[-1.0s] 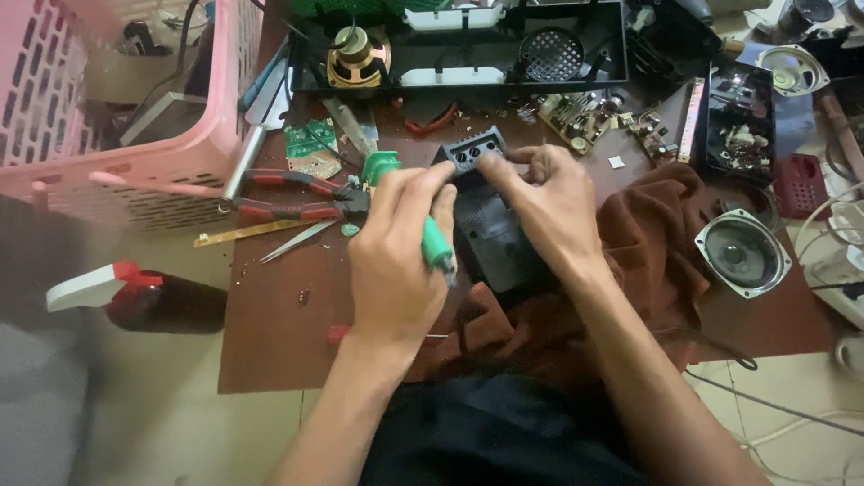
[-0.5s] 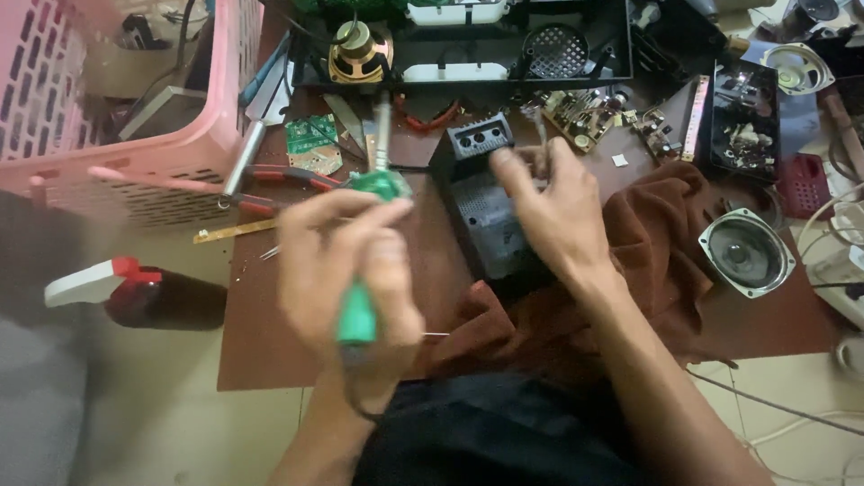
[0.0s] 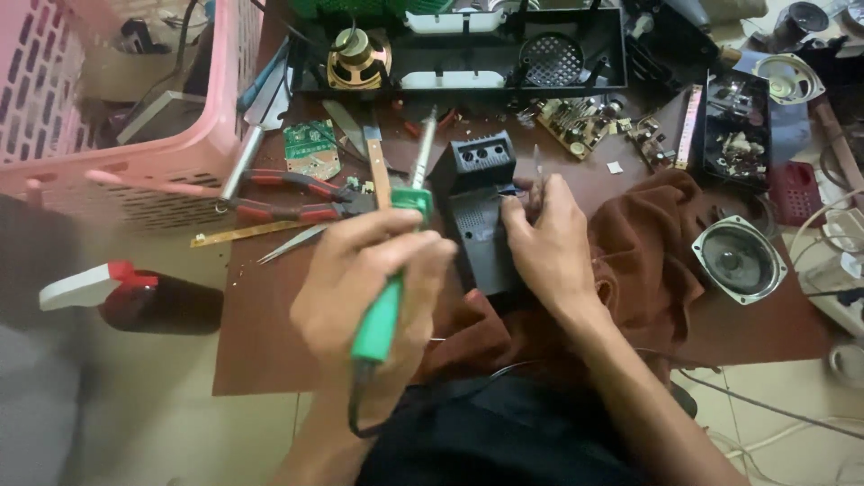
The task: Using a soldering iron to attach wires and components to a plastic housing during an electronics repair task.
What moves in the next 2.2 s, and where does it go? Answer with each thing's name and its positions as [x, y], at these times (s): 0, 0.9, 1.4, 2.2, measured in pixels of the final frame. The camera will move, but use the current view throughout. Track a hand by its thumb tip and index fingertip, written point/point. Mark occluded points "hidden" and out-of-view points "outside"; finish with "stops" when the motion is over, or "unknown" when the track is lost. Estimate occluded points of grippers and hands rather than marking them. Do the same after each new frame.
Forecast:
green soldering iron: [402, 235] [440, 270] [462, 267] [487, 263]
black plastic speaker housing: [486, 216] [476, 214] [474, 210] [475, 195]
left hand: [445, 243]/[433, 233] [454, 273]/[461, 252] [484, 276]/[487, 257] [510, 269]/[509, 256]
right hand: [514, 198]/[523, 209] [486, 176]/[509, 176] [483, 175]/[518, 180] [509, 171]/[525, 180]

